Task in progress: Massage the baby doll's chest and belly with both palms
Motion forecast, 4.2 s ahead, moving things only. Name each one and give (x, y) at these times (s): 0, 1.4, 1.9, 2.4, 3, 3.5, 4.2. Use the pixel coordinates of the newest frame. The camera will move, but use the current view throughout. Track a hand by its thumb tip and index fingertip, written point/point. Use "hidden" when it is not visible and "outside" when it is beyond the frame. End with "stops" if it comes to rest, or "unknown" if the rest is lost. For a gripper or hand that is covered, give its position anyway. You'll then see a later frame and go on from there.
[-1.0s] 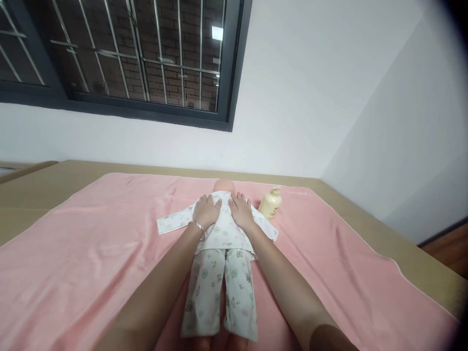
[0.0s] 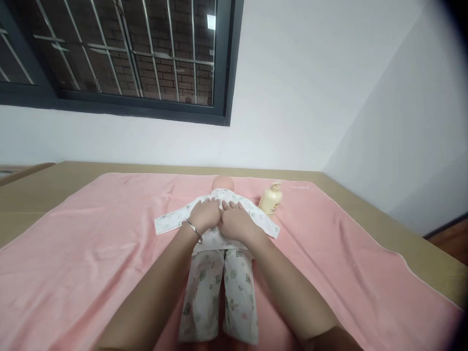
left hand: (217, 211)/(220, 203) (220, 200)/(215, 192) (219, 199)/(215, 193) (219, 199)/(219, 191) (206, 196)/(206, 193) (220, 209)/(229, 207) (221, 210)/(221, 198)
right hand: (219, 217)/(217, 202) (224, 199)/(227, 192) (224, 200)/(227, 193) (222, 204)/(220, 195) (237, 197)/(235, 195) (223, 216)/(219, 200) (224, 209)/(224, 199)

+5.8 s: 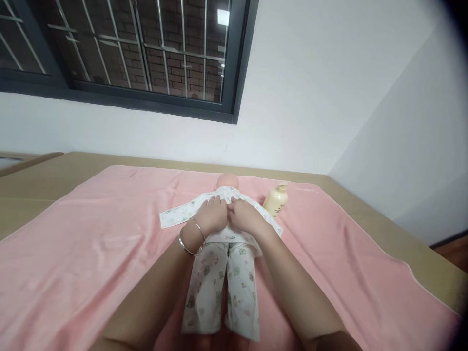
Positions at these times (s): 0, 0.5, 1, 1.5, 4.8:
left hand: (223, 214)/(224, 203) (226, 198)/(220, 190) stops
right hand: (229, 210)/(223, 211) (232, 197)/(234, 191) stops

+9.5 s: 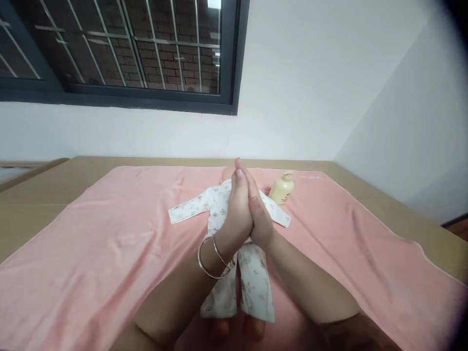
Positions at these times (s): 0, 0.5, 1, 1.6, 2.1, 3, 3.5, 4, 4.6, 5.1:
left hand: (242, 173)/(246, 157) (214, 169)/(223, 174) (216, 178)/(225, 181) (225, 182)/(229, 185) (239, 194)/(242, 196) (233, 196)/(235, 197) (231, 192)/(226, 186) (233, 188)/(229, 183) (238, 194)/(237, 187) (235, 191)/(231, 185)
right hand: (251, 193)/(240, 161) (229, 192)/(225, 188) (223, 203)/(218, 192) (222, 206)/(217, 193) (233, 205)/(236, 188) (237, 200)/(232, 193) (237, 192)/(240, 185) (236, 190)/(234, 186) (234, 200)/(233, 189) (239, 190)/(238, 185)

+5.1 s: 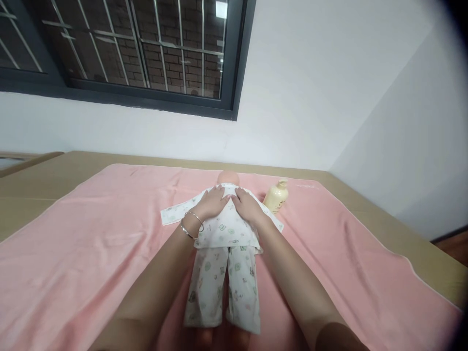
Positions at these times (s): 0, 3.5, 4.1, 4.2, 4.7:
right hand: (233, 195)/(233, 190) (225, 215)/(225, 197) (234, 194)/(237, 188) stops

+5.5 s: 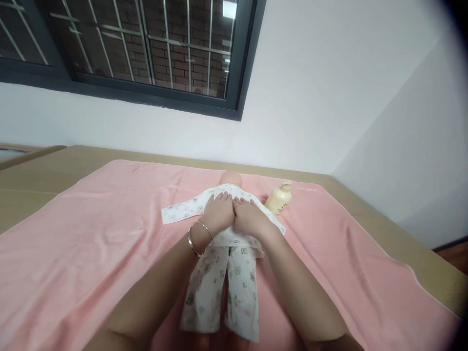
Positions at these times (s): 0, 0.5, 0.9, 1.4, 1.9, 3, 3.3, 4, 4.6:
left hand: (232, 208)/(233, 196) (226, 194)/(220, 187) (227, 206)/(226, 200) (224, 196)/(219, 188) (228, 195)/(225, 188) (228, 195)/(225, 187) (228, 195)/(224, 187) (228, 195)/(224, 187) (227, 207)/(226, 194)
right hand: (235, 214)/(229, 198) (233, 196)/(237, 188) (230, 206)/(225, 196) (234, 198)/(237, 190) stops

